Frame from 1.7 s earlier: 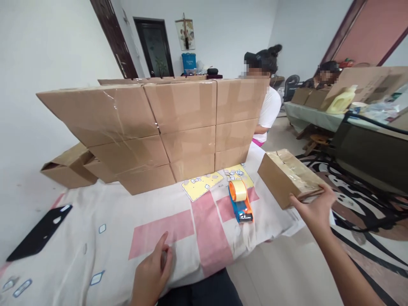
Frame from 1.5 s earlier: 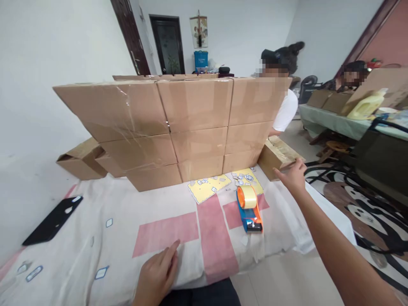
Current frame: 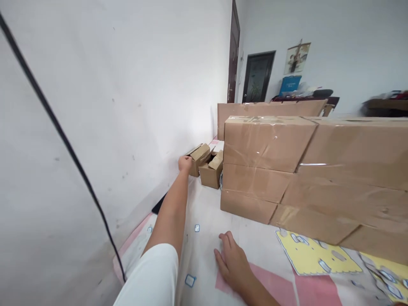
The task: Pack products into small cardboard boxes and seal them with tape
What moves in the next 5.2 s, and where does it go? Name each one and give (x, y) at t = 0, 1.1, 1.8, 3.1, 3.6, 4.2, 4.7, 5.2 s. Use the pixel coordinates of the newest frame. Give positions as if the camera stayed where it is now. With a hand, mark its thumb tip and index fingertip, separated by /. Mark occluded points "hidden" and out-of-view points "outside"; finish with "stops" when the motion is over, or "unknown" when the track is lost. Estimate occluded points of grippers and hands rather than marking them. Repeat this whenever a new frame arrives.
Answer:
small cardboard box with flaps: (199, 159) (196, 157) (195, 154) (197, 157) (198, 156) (183, 174) (203, 216) outside
small white and green product carton: hidden hidden (201, 168) (205, 166) (205, 166) (197, 184) (225, 251) outside
left hand: (194, 159)/(191, 158) (194, 166)/(188, 162) (193, 159)/(191, 161) (194, 159)/(191, 159) (202, 160)/(201, 162) (192, 178)/(189, 185) (186, 235)/(176, 255) (213, 297)/(223, 299)
right hand: (219, 250)/(216, 239) (217, 249)/(214, 247) (191, 179)/(196, 176) (199, 172)/(206, 169) (198, 169)/(205, 167) (192, 191)/(194, 180) (214, 243)/(224, 224) outside

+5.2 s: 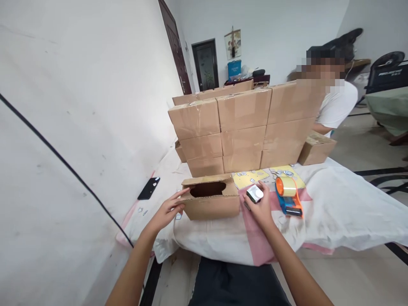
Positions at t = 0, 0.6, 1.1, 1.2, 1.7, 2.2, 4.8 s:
small cardboard box with flaps: (211, 198) (218, 197) (219, 198) (220, 193) (224, 190) (219, 192) (228, 189)
small white and green product carton: (255, 194) (258, 196) (259, 195) (258, 196) (258, 198) (258, 203) (230, 192)
left hand: (184, 204)/(191, 205) (186, 203)/(199, 195) (203, 192)/(208, 188) (206, 199)/(214, 188) (215, 194)/(217, 180) (196, 177)/(194, 180) unknown
right hand: (246, 195)/(257, 183) (250, 195)/(256, 190) (254, 196)/(260, 189) (254, 196)/(260, 189) (252, 198)/(260, 192) (262, 200)/(262, 196) unknown

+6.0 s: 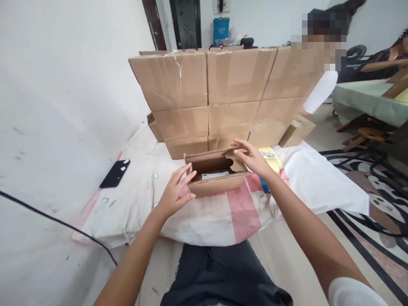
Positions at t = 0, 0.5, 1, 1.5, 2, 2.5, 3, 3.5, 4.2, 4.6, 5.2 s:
orange and blue tape dispenser: (269, 166) (269, 166) (269, 166) (268, 181) (264, 182) (266, 197) (267, 200) (279, 188) (283, 214) (289, 225) (285, 181)
strip of clear tape: hidden hidden hidden hidden hidden hidden hidden (274, 213) (279, 244) (254, 229) (230, 211)
left hand: (194, 194)/(195, 172) (192, 181)/(196, 168) (197, 175)/(209, 165) (213, 179)/(213, 167) (212, 179)/(211, 169) (256, 204)/(253, 196) (276, 199)/(269, 208) (270, 205)/(264, 217) (292, 252)/(274, 250) (256, 227)/(250, 231) (231, 207)/(222, 192)
right hand: (234, 152)/(232, 141) (232, 145)/(230, 147) (249, 159)/(244, 159) (270, 176)/(266, 174) (266, 177)/(261, 177) (273, 190)/(267, 185) (279, 194)/(264, 187) (299, 179)/(280, 175) (302, 203)/(285, 201) (308, 213)/(284, 203) (295, 178)/(303, 176)

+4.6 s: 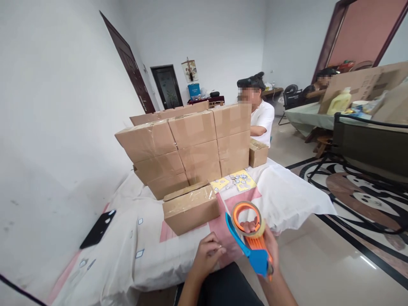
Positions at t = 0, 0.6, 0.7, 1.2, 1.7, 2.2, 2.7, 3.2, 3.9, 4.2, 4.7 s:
orange and blue tape dispenser: (250, 238) (248, 197) stops
strip of clear tape: (224, 252) (200, 237) (195, 235) (193, 223) (186, 196) (185, 198) (184, 199) (188, 196) (194, 196) (194, 196) hidden
left hand: (227, 249)/(227, 257) (203, 233)/(197, 221) (202, 231)/(195, 218) (193, 230)/(183, 219) (192, 214)/(186, 194) (191, 213)/(184, 193) (192, 213)/(193, 201) stops
right hand: (263, 222)/(248, 219) (256, 193)/(265, 190) (252, 199)/(257, 193) (200, 213)/(199, 216) (190, 191)/(195, 192) (190, 196)/(192, 188) (191, 196)/(189, 191) (194, 190)/(198, 182) (227, 170)/(228, 170) (246, 175)/(244, 175) (244, 177)/(241, 176)

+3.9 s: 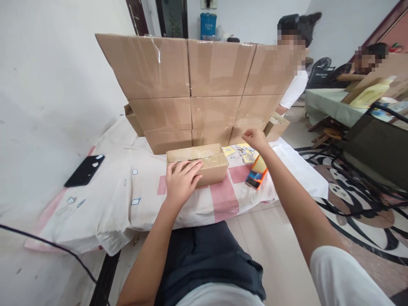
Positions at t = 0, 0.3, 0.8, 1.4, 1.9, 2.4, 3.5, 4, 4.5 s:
small white label sticker: hidden hidden hidden (253, 149) (258, 148) (267, 143) (282, 158) (279, 168) (280, 166)
left hand: (200, 174)/(204, 163) (200, 174)/(204, 162) (201, 173)/(205, 161) (201, 173)/(203, 162) (201, 172)/(204, 162) (244, 162)/(246, 157) (255, 152)/(253, 156) (263, 147)/(262, 146) (279, 165)/(275, 169)
right hand: (242, 138)/(242, 139) (258, 148)/(255, 148) (253, 150)/(249, 148) (255, 150)/(253, 151) (259, 145)/(258, 145) (273, 140)/(270, 140) (289, 154)/(285, 158) (287, 167)/(281, 170) (284, 168)/(279, 170)

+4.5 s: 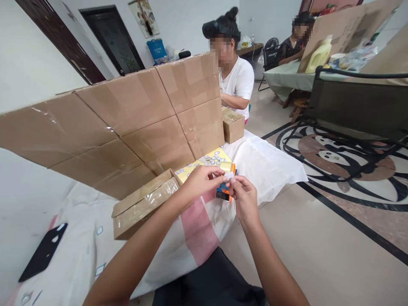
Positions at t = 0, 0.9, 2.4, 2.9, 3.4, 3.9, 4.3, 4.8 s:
small cardboard box with flaps: (145, 205) (145, 205) (145, 205) (155, 210) (153, 209) (153, 209) (152, 211) (137, 226)
small white label sticker: (229, 177) (235, 195) (195, 211) (186, 193) (180, 192) (174, 204) (170, 214) (164, 227)
left hand: (226, 177)/(226, 181) (220, 151)/(216, 148) (193, 216)/(191, 227) (141, 197)/(139, 188) (141, 199)/(140, 190) (142, 200)/(141, 190) (143, 200)/(142, 190) (106, 226)/(115, 215)
right hand: (231, 179)/(231, 181) (236, 197)/(234, 200) (197, 213)/(197, 207) (185, 191)/(188, 190) (179, 192)/(181, 193) (185, 203)/(179, 196) (190, 215)/(180, 200) (173, 261)/(158, 234)

